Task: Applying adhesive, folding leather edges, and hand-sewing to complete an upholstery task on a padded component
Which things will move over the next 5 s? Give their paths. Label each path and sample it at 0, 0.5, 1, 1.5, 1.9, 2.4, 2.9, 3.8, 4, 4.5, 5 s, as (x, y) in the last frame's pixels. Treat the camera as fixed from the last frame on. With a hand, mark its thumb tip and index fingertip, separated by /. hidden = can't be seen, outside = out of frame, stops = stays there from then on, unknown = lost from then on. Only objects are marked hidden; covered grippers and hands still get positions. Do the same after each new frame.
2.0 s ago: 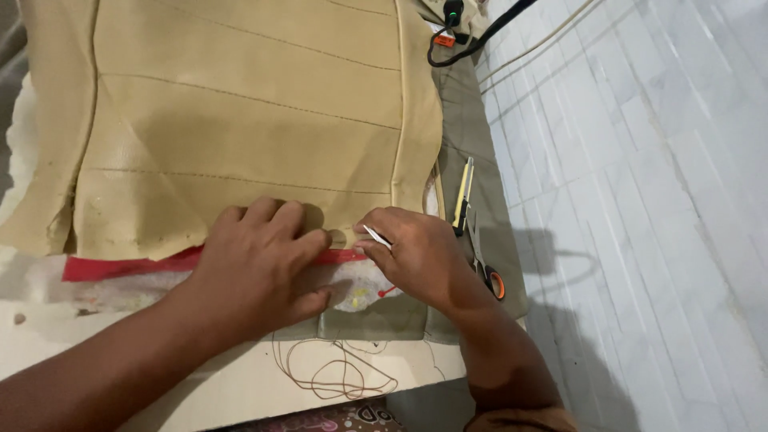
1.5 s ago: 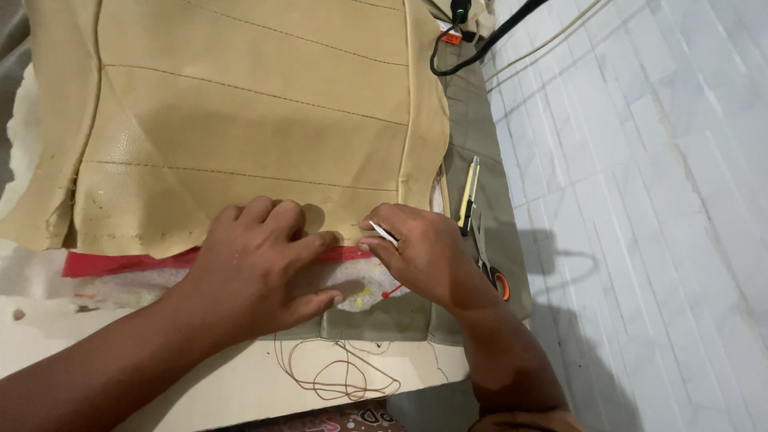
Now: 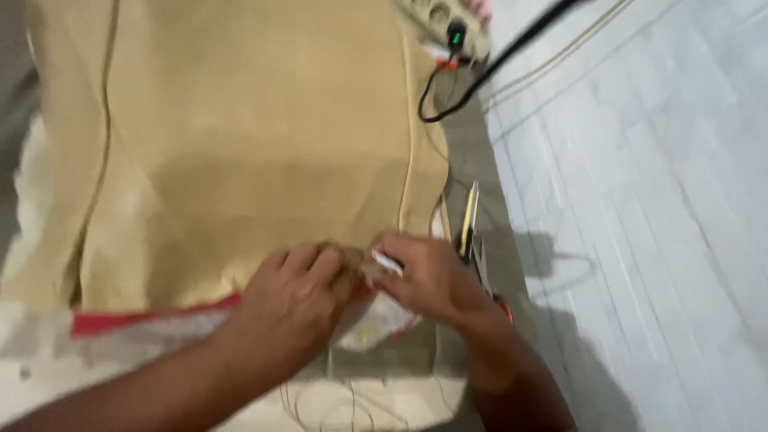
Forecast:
white glue tube with red cap: (386, 260) (384, 259) (386, 260) (406, 250) (422, 223) (403, 246) (399, 262) (473, 200) (457, 204) (456, 190) (456, 190)
left hand: (346, 285)/(359, 257) (329, 275)/(336, 272) (333, 261)/(318, 258) (363, 295)/(363, 266) (387, 384)/(392, 370) (371, 327)/(353, 291) (374, 325)/(357, 284) (369, 331)/(349, 295) (369, 332)/(352, 291) stops
right hand: (376, 265)/(372, 258) (372, 270)/(372, 255) (365, 269)/(368, 248) (378, 268)/(377, 255) (399, 235)/(401, 229) (389, 247)/(383, 244) (387, 254)/(401, 267) (453, 177)/(455, 182) (459, 177)/(467, 160) (506, 209)/(502, 209) (465, 210)/(473, 200)

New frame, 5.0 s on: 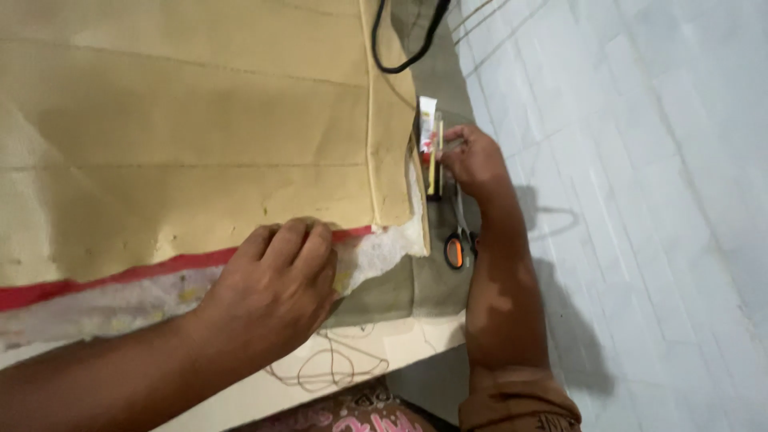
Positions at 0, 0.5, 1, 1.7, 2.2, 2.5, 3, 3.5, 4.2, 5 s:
needle with brown thread: (328, 361) (328, 361) (305, 364) (344, 243) (320, 215) (248, 185) (373, 237) (362, 258) (377, 134) (425, 133)
tan leather padded seat cover: (190, 130) (199, 137) (183, 147) (172, 123) (172, 123) (172, 123) (172, 123) (170, 62) (142, 1) outside
left hand: (345, 292)/(327, 244) (316, 262)/(326, 243) (314, 249)/(324, 245) (323, 247)/(335, 224) (241, 182)/(254, 190) (148, 133)/(160, 138) (357, 280)/(348, 229) (290, 217)/(305, 161) (369, 203)/(373, 189) (406, 155)/(402, 198)
right hand: (440, 154)/(448, 143) (414, 260)/(408, 268) (349, 388)/(358, 378) (372, 257)/(377, 239) (411, 238)/(418, 237) (508, 271)/(492, 266) (382, 228)/(372, 230) (336, 201)/(346, 154) (361, 158)/(385, 130) (414, 151)/(429, 125)

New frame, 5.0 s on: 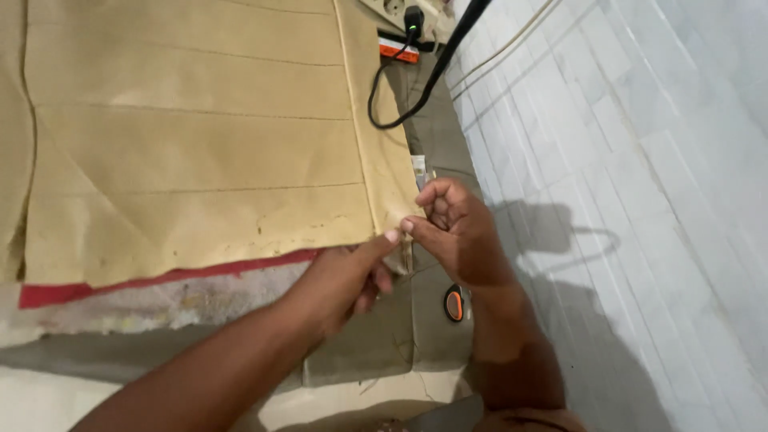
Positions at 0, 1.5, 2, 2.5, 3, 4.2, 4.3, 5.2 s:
needle with brown thread: (410, 216) (404, 231) (398, 232) (387, 232) (395, 233) (369, 249) (360, 263) (367, 299)
tan leather padded seat cover: (198, 142) (235, 161) (236, 163) (236, 166) (237, 167) (220, 159) (219, 160) (228, 158)
left hand: (397, 230)/(395, 265) (378, 251)/(383, 259) (378, 251)/(382, 259) (374, 246)/(377, 252) (377, 247)/(381, 258) (358, 233)/(367, 243) (357, 234)/(368, 246) (358, 265)/(360, 285)
right hand: (407, 220)/(421, 196) (431, 232)/(415, 225) (414, 231)/(400, 228) (392, 232)/(389, 225) (404, 234)/(394, 223) (376, 249)/(378, 259) (359, 296)/(350, 310) outside/(379, 422)

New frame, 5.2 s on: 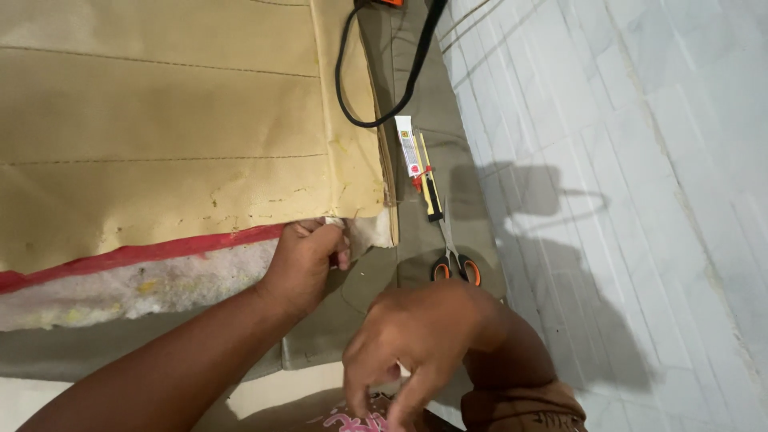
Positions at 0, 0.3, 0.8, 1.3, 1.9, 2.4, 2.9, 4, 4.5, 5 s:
needle with brown thread: (350, 282) (350, 287) (358, 241) (377, 203) (361, 214) (365, 212) (365, 210) (360, 208) (364, 209) (369, 207)
tan leather padded seat cover: (172, 124) (169, 122) (168, 121) (164, 117) (159, 118) (162, 118) (158, 119) stops
left hand: (341, 242)/(344, 264) (348, 247)/(336, 269) (361, 262)/(349, 269) (354, 239)/(360, 256) (350, 215)/(350, 227) (349, 222)/(352, 227) (349, 223)/(354, 230) (344, 219)/(351, 230) stops
right hand: outside/(366, 413) (393, 400)/(355, 373) (382, 333)/(356, 309) (372, 207)/(386, 185) (386, 214)/(372, 208) (396, 217)/(381, 210) (400, 216)/(384, 214) (387, 207)/(376, 208) (391, 206)/(378, 204) (404, 209)/(387, 203)

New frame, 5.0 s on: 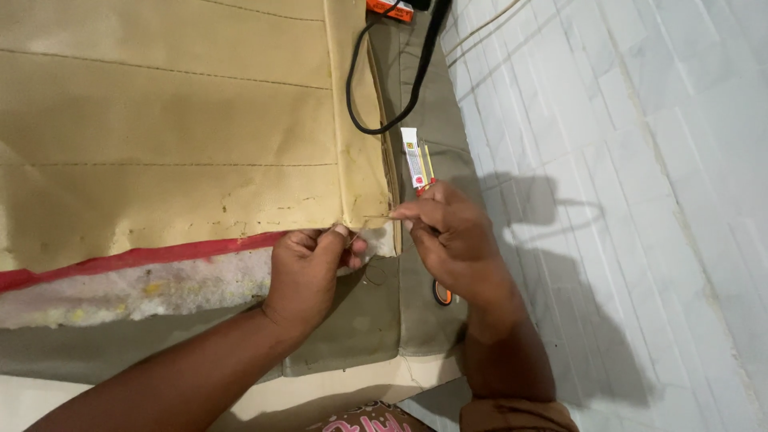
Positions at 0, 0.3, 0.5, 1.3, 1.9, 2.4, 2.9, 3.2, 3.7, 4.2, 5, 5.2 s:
needle with brown thread: (377, 217) (376, 222) (375, 222) (376, 221) (373, 230) (360, 228) (353, 230) (352, 227) (344, 233) (342, 231) (335, 230) (331, 230)
tan leather padded seat cover: (175, 126) (174, 126) (173, 127) (170, 127) (164, 128) (154, 130) (149, 127) (143, 125) stops
small white scrap: hidden hidden hidden (347, 238) (350, 242) (352, 277) (354, 313) stops
left hand: (347, 231)/(355, 236) (354, 229)/(359, 238) (354, 232)/(360, 241) (345, 231)/(355, 244) (347, 235)/(358, 248) (384, 310)/(376, 290) (320, 236)/(331, 236) (322, 224)/(331, 242) (327, 231)/(336, 251) (305, 225)/(315, 248) stops
right hand: (411, 220)/(394, 214) (408, 221)/(390, 217) (406, 223)/(390, 220) (411, 231)/(389, 222) (401, 233)/(382, 228) (394, 227)/(373, 220) (378, 228)/(367, 227) (374, 229)/(362, 226) (349, 222)/(344, 222) (352, 222)/(349, 221) (344, 226)/(340, 223) (337, 226)/(335, 223)

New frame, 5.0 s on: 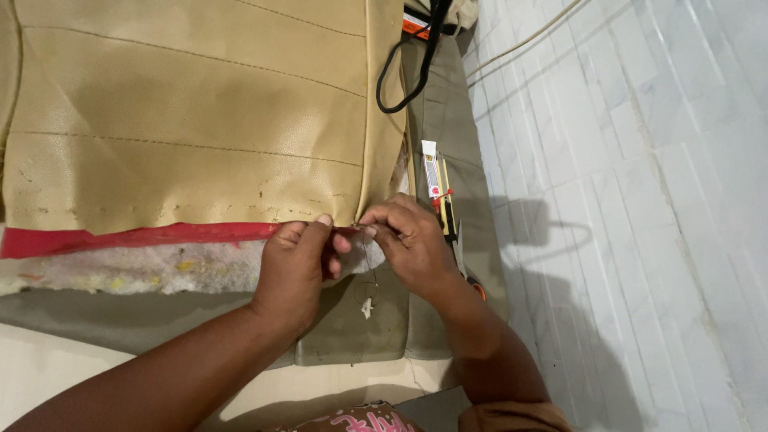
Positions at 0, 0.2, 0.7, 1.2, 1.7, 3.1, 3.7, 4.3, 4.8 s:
needle with brown thread: (358, 227) (354, 226) (331, 220) (316, 217) hidden (363, 259) (345, 274) (350, 272) (383, 257)
tan leather padded seat cover: (194, 115) (195, 116) (200, 113) (203, 105) (202, 105) (217, 127) stops
left hand: (330, 217)/(334, 239) (332, 218)/(337, 239) (338, 223)/(340, 247) (337, 225)/(340, 255) (319, 227)/(338, 231) (366, 304)/(375, 304) (346, 267)/(368, 262) (345, 238)/(351, 243) (374, 295)/(381, 276)
right hand: (366, 224)/(363, 221) (359, 223)/(359, 220) (360, 221)/(364, 221) (328, 222)/(333, 218) (282, 229)/(299, 225) (398, 226)/(395, 225) (353, 346)/(372, 346) (359, 333)/(361, 309) (458, 181)/(439, 162)

